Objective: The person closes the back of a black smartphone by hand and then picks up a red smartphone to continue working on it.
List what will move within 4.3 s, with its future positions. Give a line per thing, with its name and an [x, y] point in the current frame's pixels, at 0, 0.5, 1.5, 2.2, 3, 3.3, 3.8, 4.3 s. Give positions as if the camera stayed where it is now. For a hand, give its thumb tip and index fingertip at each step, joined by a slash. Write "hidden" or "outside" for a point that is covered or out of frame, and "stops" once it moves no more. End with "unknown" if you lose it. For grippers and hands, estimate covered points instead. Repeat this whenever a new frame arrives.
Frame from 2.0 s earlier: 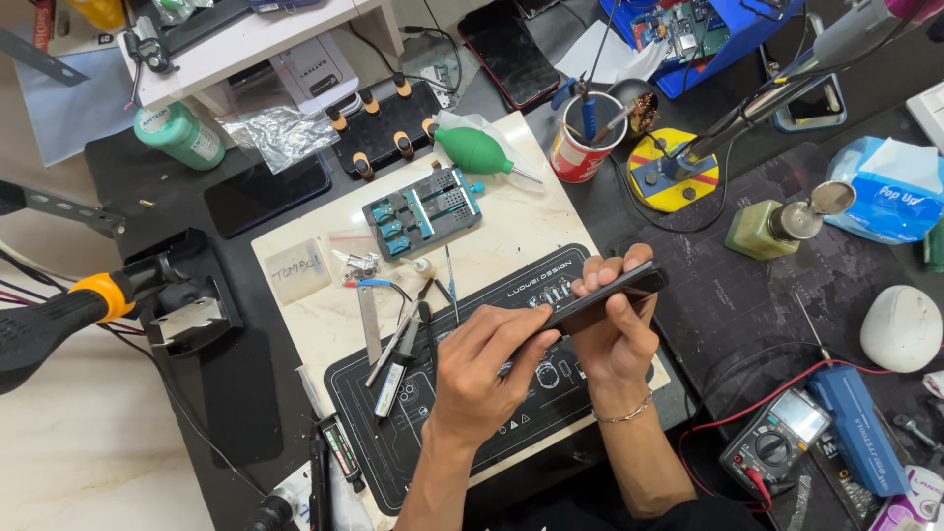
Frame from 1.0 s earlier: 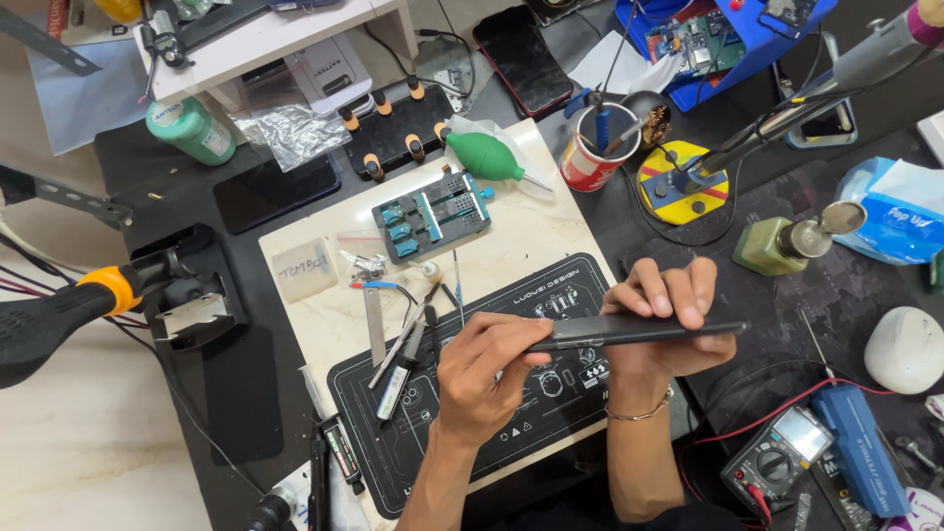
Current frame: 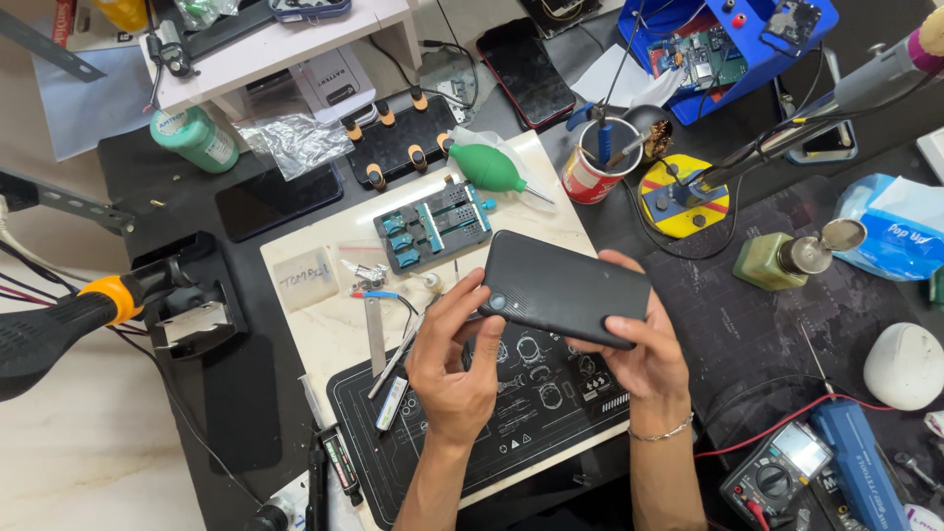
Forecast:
black smartphone: [566, 289] [560, 337] [558, 347] [543, 314] [551, 310] [538, 291] [543, 293] [564, 289]
left hand: [500, 318]/[484, 287] [519, 315]/[506, 267] [535, 328]/[516, 277] [576, 340]/[493, 243] [555, 322]/[517, 264] [534, 337]/[524, 307] [517, 308]/[514, 288] [542, 302]/[538, 274]
right hand: [611, 318]/[601, 250] [576, 343]/[547, 322] [568, 356]/[534, 322] [611, 303]/[553, 290] [590, 312]/[544, 297] [540, 329]/[548, 271] [563, 307]/[571, 267] [591, 299]/[596, 272]

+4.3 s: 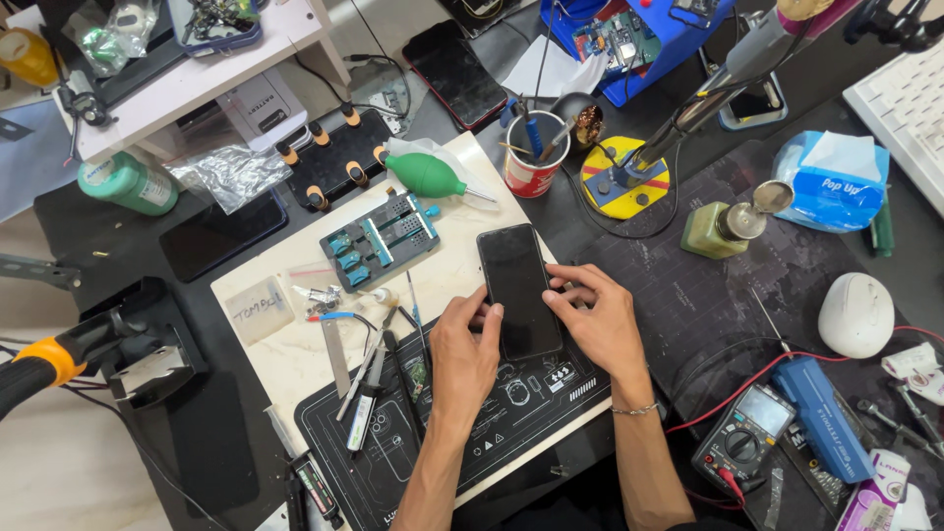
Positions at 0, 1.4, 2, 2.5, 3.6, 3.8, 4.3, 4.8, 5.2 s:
black smartphone: [519, 291] [610, 299] [611, 282] [607, 275] [602, 280] [603, 279] [628, 264] [646, 250] [638, 245]
green bottle with metal pump cap: [720, 229] [720, 229] [720, 229] [720, 229] [755, 246] [766, 247] [771, 230] stops
left hand: [497, 307]/[490, 280] [605, 272]/[615, 257] [601, 259]/[609, 242] [604, 254]/[615, 236] [623, 284]/[617, 243] [595, 344]/[615, 250] [618, 324]/[637, 243] [616, 256]/[631, 227] [619, 250]/[630, 224]
right hand: [548, 296]/[550, 268] [652, 350]/[657, 311] [656, 333]/[677, 291] [661, 316]/[682, 279] [737, 251]/[824, 244] [747, 245]/[851, 249] [671, 311]/[732, 281] [638, 303]/[709, 267] [641, 297]/[712, 258]

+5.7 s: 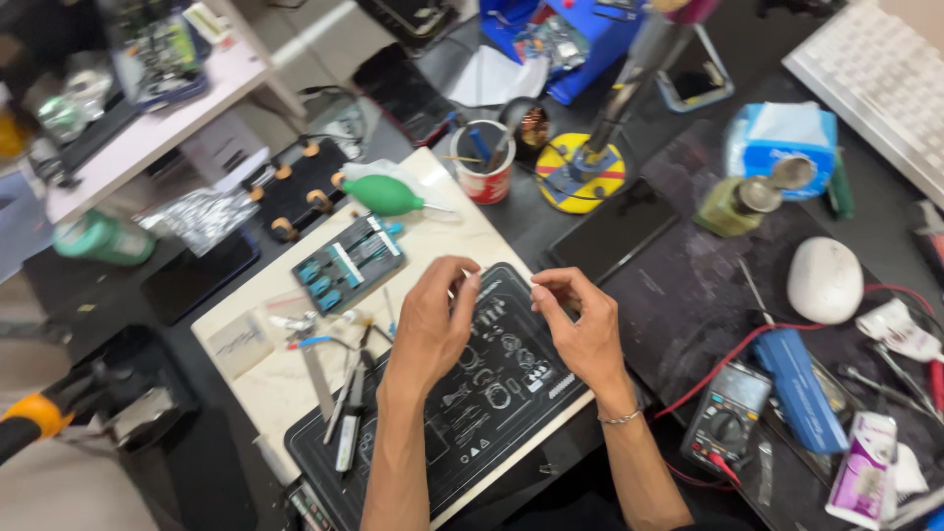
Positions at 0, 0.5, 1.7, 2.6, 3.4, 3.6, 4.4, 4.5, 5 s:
red smartphone: [406, 96] [406, 96] [406, 96] [406, 96] [401, 80] [403, 83] [387, 86] [383, 97] [405, 208]
left hand: [473, 281]/[472, 271] [327, 365]/[325, 363] [313, 243]/[315, 245] [342, 122]/[343, 109] [363, 77]/[346, 62] [370, 75]/[349, 67] [352, 90]/[347, 87] [345, 100]/[344, 103] [344, 222]/[355, 237]
right hand: [537, 289]/[537, 281] [432, 318]/[436, 316] [422, 180]/[421, 163] [404, 53]/[404, 41] [416, 53]/[419, 51] [413, 52]/[416, 52] [401, 70]/[398, 53] [399, 83]/[395, 65] [422, 214]/[418, 187]

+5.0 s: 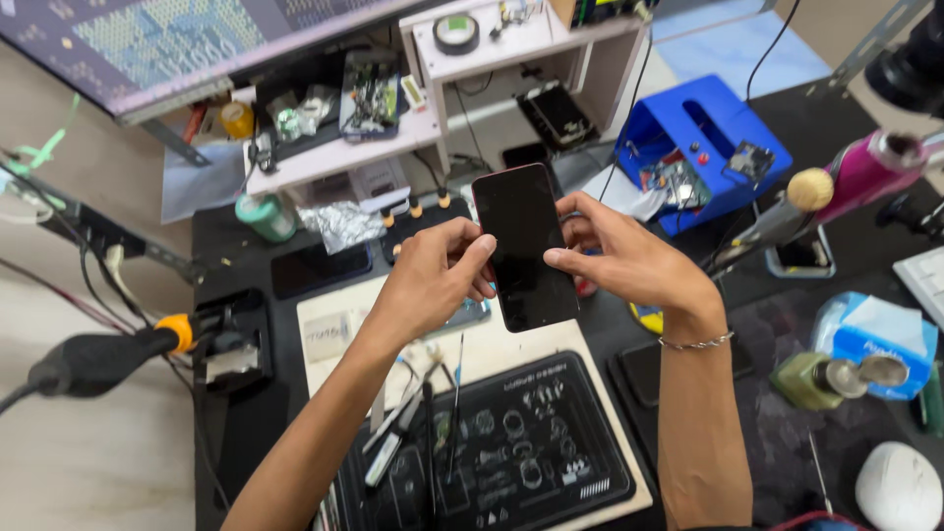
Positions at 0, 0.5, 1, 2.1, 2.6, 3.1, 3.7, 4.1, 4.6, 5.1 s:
red smartphone: [525, 246] [504, 379] [514, 406] [531, 397] [533, 406] [535, 412] [534, 412] [550, 391] stops
left hand: [487, 243]/[487, 257] [474, 389]/[470, 355] [489, 423]/[483, 376] [484, 404]/[483, 392] [504, 413]/[510, 399] [509, 420]/[516, 403] [510, 422]/[516, 402] [501, 420]/[505, 407] [481, 424]/[485, 416] [486, 438]/[488, 433]
right hand: [551, 260]/[552, 235] [526, 359]/[528, 360] [530, 395]/[525, 381] [537, 404]/[541, 370] [551, 397]/[539, 373] [547, 398]/[532, 375] [549, 398]/[532, 376] [578, 376]/[539, 358] [585, 378]/[548, 348] [578, 401]/[549, 352]

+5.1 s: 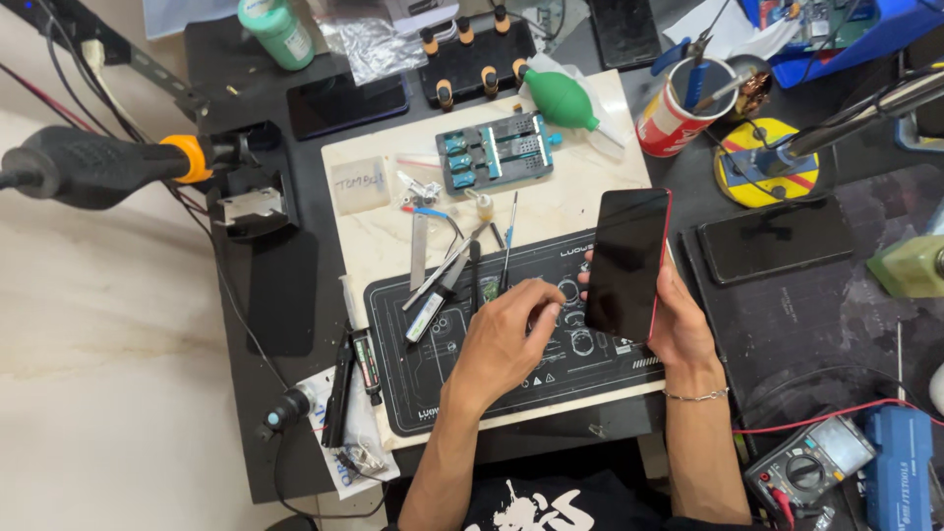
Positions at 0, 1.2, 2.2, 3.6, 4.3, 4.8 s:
red smartphone: [627, 265] [606, 282] [607, 284] [634, 287] [622, 301] [616, 302]
left hand: [557, 306]/[556, 303] [577, 320]/[577, 316] [590, 333]/[589, 323] [612, 311]/[610, 285] [596, 267]/[594, 239] [598, 269]/[576, 225]
right hand: [669, 269]/[627, 224] [593, 300]/[600, 231] [598, 303]/[610, 233] [638, 305]/[651, 260] [664, 299]/[616, 270] [655, 304]/[611, 277]

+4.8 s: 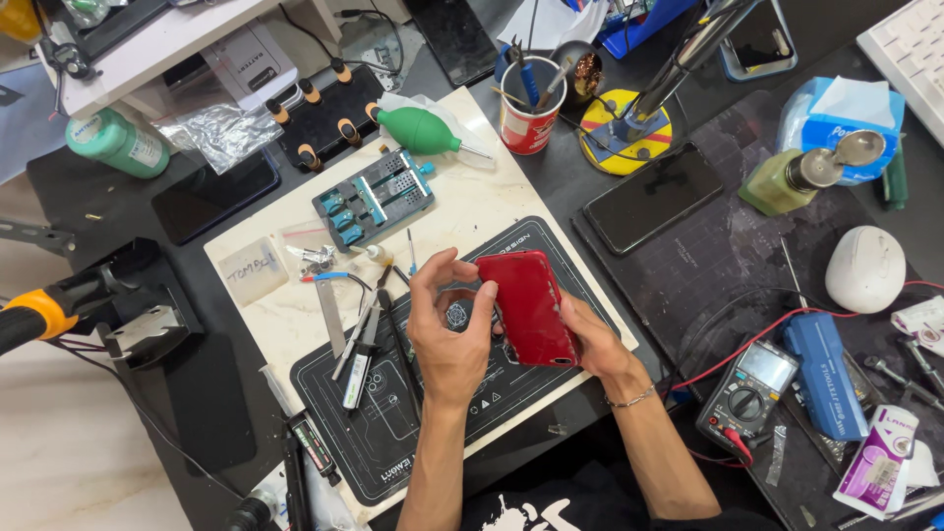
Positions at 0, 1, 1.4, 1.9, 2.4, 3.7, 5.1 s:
red smartphone: [527, 308] [526, 314] [526, 318] [513, 307] [510, 300] [508, 304] [515, 310]
slim metal pry tool: [361, 323] [361, 323] [361, 323] [361, 323] [361, 323] [356, 320] [410, 323]
left hand: [493, 287]/[457, 252] [489, 282]/[460, 247] [488, 284]/[459, 247] [433, 297]/[421, 268] [364, 342]/[361, 338] [341, 348]/[335, 341] [408, 328]/[407, 306]
right hand: [566, 296]/[524, 280] [559, 310]/[515, 288] [557, 315]/[517, 287] [544, 295]/[504, 269] [529, 315]/[491, 261] [512, 314]/[489, 265] [519, 312]/[496, 268]

